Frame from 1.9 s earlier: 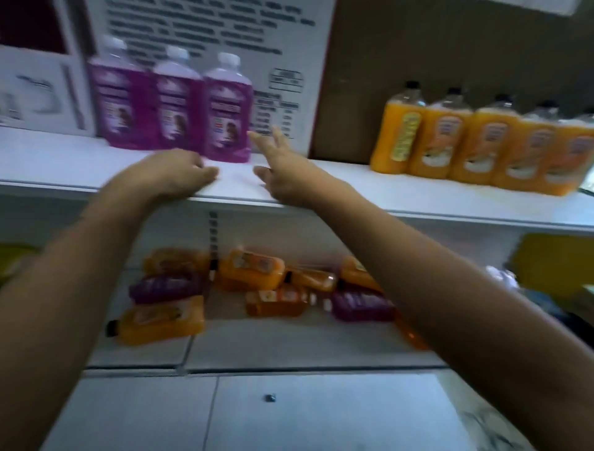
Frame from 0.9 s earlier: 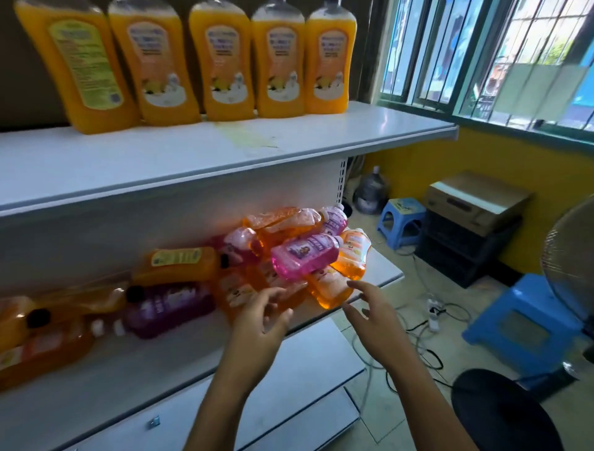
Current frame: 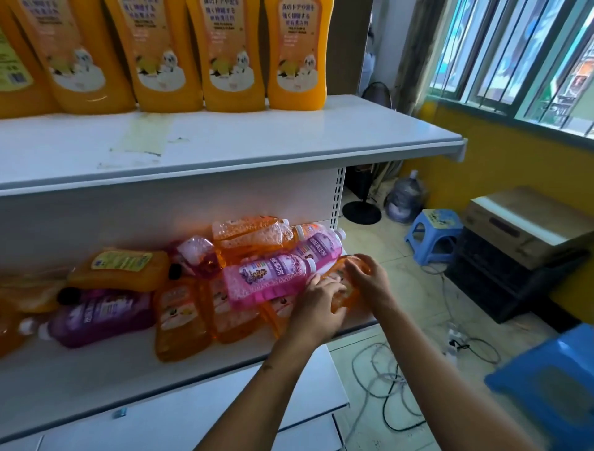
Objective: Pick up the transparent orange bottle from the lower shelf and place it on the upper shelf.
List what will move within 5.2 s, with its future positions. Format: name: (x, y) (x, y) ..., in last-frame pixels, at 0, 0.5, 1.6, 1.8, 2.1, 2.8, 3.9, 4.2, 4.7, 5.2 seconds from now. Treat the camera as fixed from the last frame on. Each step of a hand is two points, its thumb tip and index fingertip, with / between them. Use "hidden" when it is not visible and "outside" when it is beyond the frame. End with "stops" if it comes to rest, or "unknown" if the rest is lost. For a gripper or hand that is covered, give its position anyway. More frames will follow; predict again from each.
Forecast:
transparent orange bottle with white cap: (345, 282) (371, 300) (111, 321) outside outside hidden hidden hidden hidden outside
left hand: (345, 304)/(346, 280) (378, 336)/(353, 274) (114, 363)/(55, 300) outside outside unknown
right hand: (344, 264)/(350, 258) (372, 273)/(386, 254) (85, 331)/(72, 242) outside outside unknown

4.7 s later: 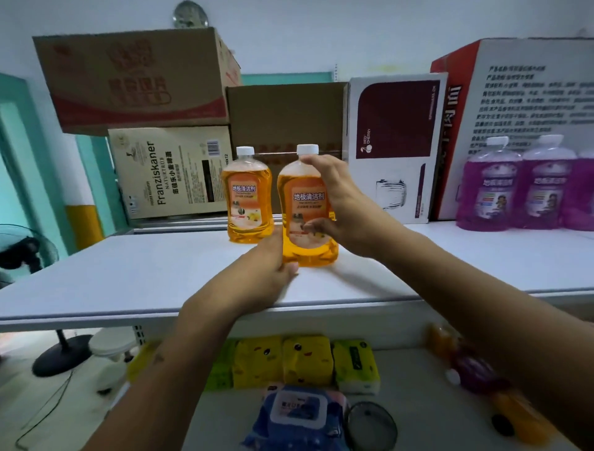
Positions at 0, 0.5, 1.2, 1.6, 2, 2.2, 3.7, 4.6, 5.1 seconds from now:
transparent orange bottle with white cap: (308, 208) (299, 197) (307, 198) stops
left hand: (302, 261)/(300, 226) (305, 263)/(302, 256) (327, 256)/(333, 237) outside outside outside outside outside unknown
right hand: (310, 224)/(300, 160) (306, 211)/(294, 158) (390, 245)/(388, 195) outside outside outside outside outside unknown

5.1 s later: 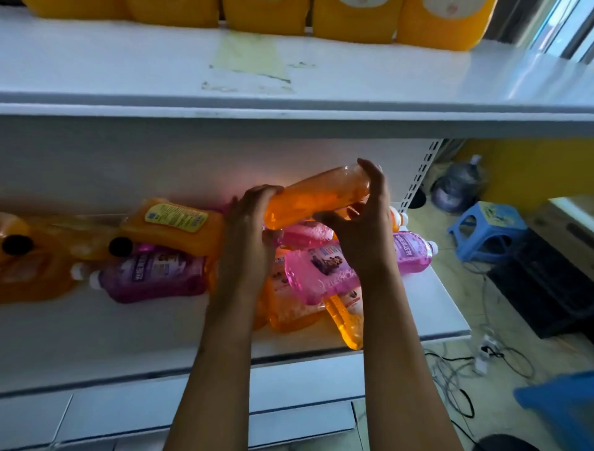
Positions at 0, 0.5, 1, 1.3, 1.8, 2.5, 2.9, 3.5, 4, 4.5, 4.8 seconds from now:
transparent orange bottle with white cap: (286, 212) (227, 201) (39, 234) outside hidden hidden hidden hidden hidden outside outside

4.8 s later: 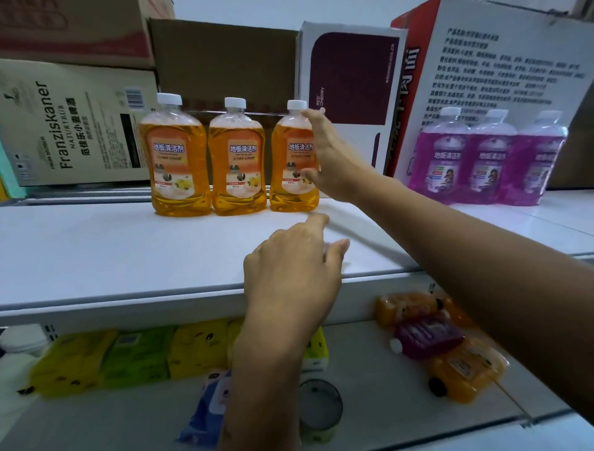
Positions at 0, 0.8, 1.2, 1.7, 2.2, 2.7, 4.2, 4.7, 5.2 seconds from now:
transparent orange bottle with white cap: (295, 160) (341, 172) stops
left hand: (342, 226)/(327, 202) (586, 336)/outside outside outside outside outside outside outside outside
right hand: (300, 171)/(301, 111) outside outside outside outside outside outside outside outside

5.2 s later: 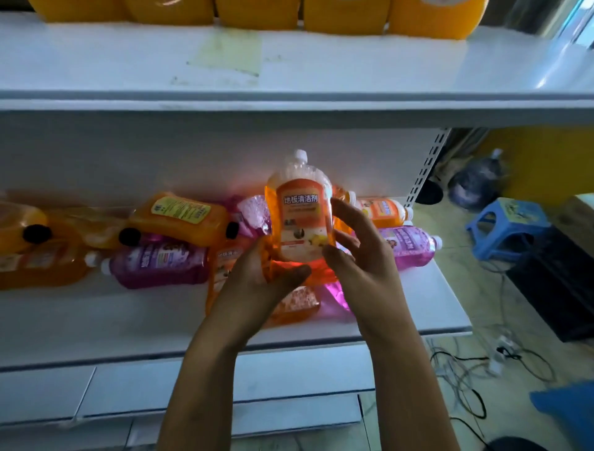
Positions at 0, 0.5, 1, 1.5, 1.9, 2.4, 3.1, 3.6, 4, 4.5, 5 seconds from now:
transparent orange bottle with white cap: (302, 221) (117, 259) outside hidden hidden hidden hidden outside outside hidden hidden
left hand: (315, 263)/(304, 235) (104, 309)/(72, 237) outside unknown
right hand: (324, 244)/(329, 200) (100, 270)/(120, 171) outside unknown

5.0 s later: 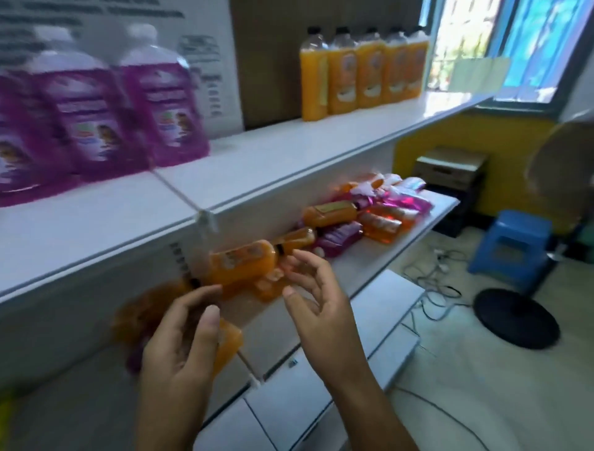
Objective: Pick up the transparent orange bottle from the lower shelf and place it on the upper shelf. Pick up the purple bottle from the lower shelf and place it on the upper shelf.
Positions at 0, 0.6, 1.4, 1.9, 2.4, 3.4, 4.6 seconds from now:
purple floor cleaner bottle: (406, 203) (406, 203) (406, 203) (408, 200) (408, 200) (358, 231) (288, 97)
left hand: (217, 308)/(226, 294) (471, 223)/(464, 211) (420, 184)/(415, 177) (409, 203)/(397, 182) (409, 205)/(394, 183) (386, 229)/(337, 226) (317, 129)/(279, 99)
right hand: (286, 286)/(289, 250) (492, 232)/(498, 215) (430, 202)/(441, 191) (417, 203)/(422, 193) (417, 204)/(415, 193) (358, 219)/(354, 185) (300, 117)/(283, 18)

